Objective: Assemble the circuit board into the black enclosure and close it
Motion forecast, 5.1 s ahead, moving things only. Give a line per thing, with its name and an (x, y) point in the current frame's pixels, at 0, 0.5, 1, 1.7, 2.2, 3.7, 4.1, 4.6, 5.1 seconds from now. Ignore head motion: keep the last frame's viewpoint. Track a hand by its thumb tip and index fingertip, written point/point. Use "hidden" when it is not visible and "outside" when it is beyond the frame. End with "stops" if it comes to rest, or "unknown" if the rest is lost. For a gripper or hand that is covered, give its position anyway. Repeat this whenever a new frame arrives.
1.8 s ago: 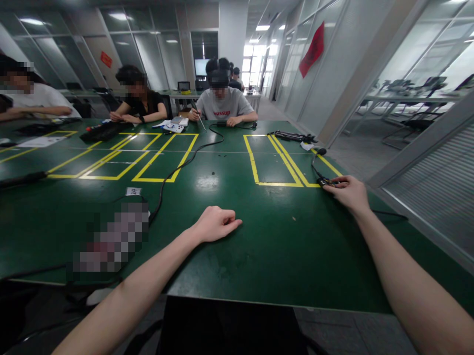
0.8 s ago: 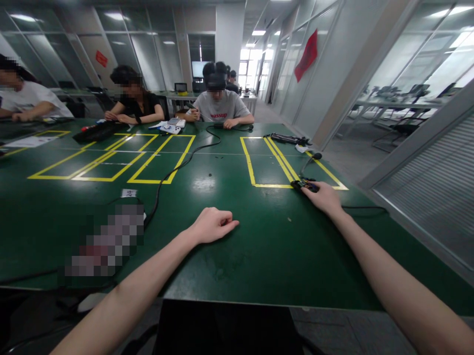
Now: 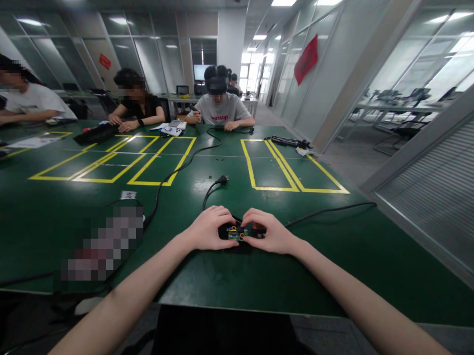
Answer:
green circuit board with power cord: (237, 233) (236, 231) (237, 230) (236, 228) (237, 221) (240, 229) (239, 227) (238, 227) (240, 231)
black enclosure base: (245, 246) (243, 248) (239, 250) (239, 250) (237, 237) (240, 234) (239, 233) (238, 232) (240, 236)
black enclosure cover: (238, 222) (242, 217) (239, 212) (239, 212) (239, 212) (239, 212) (239, 212) (243, 210) (242, 214)
left hand: (238, 246)/(235, 229) (240, 253)/(243, 222) (225, 228)/(226, 228) (223, 226)/(223, 225) (226, 221)/(232, 217) (227, 226)/(225, 232) (223, 224)/(227, 229) (224, 217)/(232, 208) (228, 219)/(234, 219)
right hand: (243, 238)/(240, 231) (242, 232)/(240, 227) (245, 226)/(239, 227) (246, 240)/(240, 218) (241, 229)/(236, 214) (253, 229)/(254, 230) (253, 228)/(255, 232) (252, 227)/(251, 231) (246, 217)/(246, 212)

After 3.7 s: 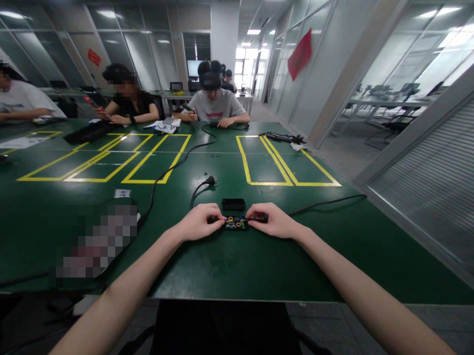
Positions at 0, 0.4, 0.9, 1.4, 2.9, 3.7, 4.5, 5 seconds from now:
black enclosure cover: (233, 204) (233, 204) (237, 204) (236, 207) (238, 217) (239, 222) stops
left hand: (223, 222)/(222, 228) (219, 220)/(223, 224) (220, 213)/(228, 204) (223, 214)/(230, 214) (222, 215)/(229, 211) (231, 228)/(229, 222) (236, 230)/(232, 223) (238, 229)/(234, 220)
right hand: (248, 223)/(249, 224) (249, 222)/(250, 227) (248, 222)/(247, 226) (241, 213)/(241, 208) (248, 223)/(245, 216) (247, 229)/(248, 222) (241, 230)/(238, 222) (240, 230)/(238, 220)

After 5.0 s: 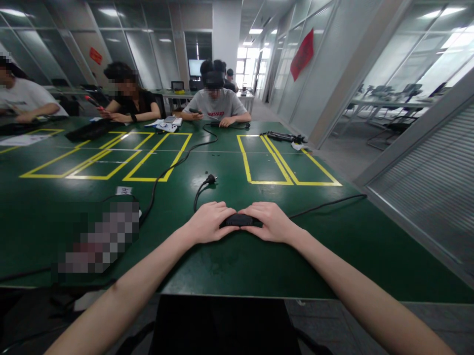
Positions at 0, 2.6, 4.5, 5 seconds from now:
green circuit board with power cord: hidden hidden (313, 182) (323, 179)
black enclosure base: (240, 225) hidden hidden (311, 185)
black enclosure cover: (240, 219) hidden (318, 179) (298, 188)

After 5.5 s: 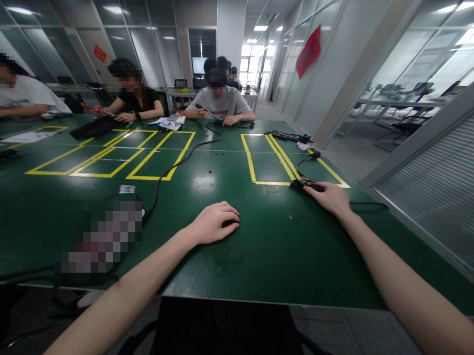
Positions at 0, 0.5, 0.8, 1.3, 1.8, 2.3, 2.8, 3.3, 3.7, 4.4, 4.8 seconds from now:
green circuit board with power cord: (307, 183) (234, 231) (234, 227) (236, 226) (237, 226) (237, 226) (237, 223) (237, 223) (235, 219) (234, 215) (234, 212)
black enclosure base: (298, 186) (235, 248) (240, 243) (238, 239) stops
black enclosure cover: (274, 203) (236, 220) (238, 215) (237, 202) stops
left hand: (238, 225)/(239, 225) (243, 242)/(235, 227) (239, 242)/(233, 226) (236, 243)/(233, 225) (237, 235)/(235, 223) (237, 235)/(236, 223) (236, 235)/(234, 220) (236, 245)/(234, 218) (223, 219)/(222, 216) (222, 214)/(229, 202) (221, 211)/(222, 212)
right hand: (302, 187)/(308, 188) (239, 240)/(238, 235) (244, 229)/(238, 224) (246, 222)/(237, 222) (246, 217)/(241, 224) (246, 220)/(247, 227) (246, 229)/(242, 220) (244, 222)/(244, 222) (244, 217)/(244, 213) (237, 227)/(239, 209) (255, 211)/(255, 215)

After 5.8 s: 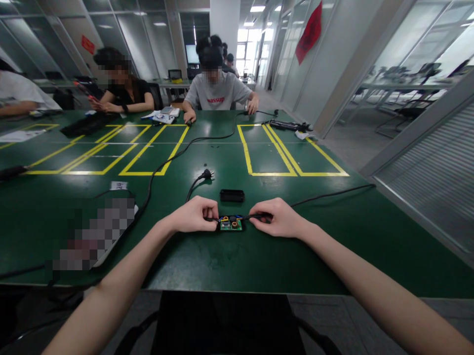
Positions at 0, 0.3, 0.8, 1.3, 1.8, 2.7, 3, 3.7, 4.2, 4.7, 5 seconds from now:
green circuit board with power cord: (231, 223) (230, 218) (231, 218) (234, 219) (234, 218) (234, 211) (234, 211) (234, 211) (234, 211) hidden hidden
black enclosure base: (233, 230) (232, 225) (232, 224) (234, 225) (233, 224) (235, 216) stops
black enclosure cover: (232, 195) (232, 195) (232, 195) (232, 195) (232, 195) (232, 195) (234, 198) (234, 199) (234, 202) (235, 208) (234, 208)
left hand: (217, 227)/(215, 225) (217, 221)/(216, 220) (219, 219)/(214, 222) (221, 218)/(221, 221) (222, 218)/(219, 222) (216, 197)/(221, 191) (222, 199)/(224, 194) (222, 201)/(223, 192) (222, 192)/(223, 191) (227, 204)/(227, 203) (226, 206)/(225, 208)
right hand: (251, 220)/(250, 222) (249, 218)/(247, 217) (252, 218)/(252, 220) (250, 219)/(253, 223) (250, 224)/(255, 224) (249, 200)/(244, 194) (245, 201)/(245, 196) (245, 202)/(242, 195) (249, 196)/(243, 196) (247, 203)/(242, 201) (245, 210)/(240, 205)

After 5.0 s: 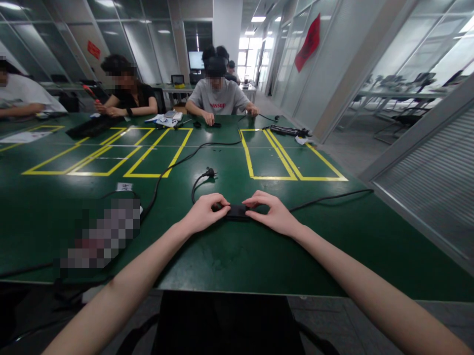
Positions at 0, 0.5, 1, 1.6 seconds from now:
left hand: (228, 208)/(227, 211) (233, 219)/(238, 208) (237, 220)/(235, 212) (238, 212)/(236, 208)

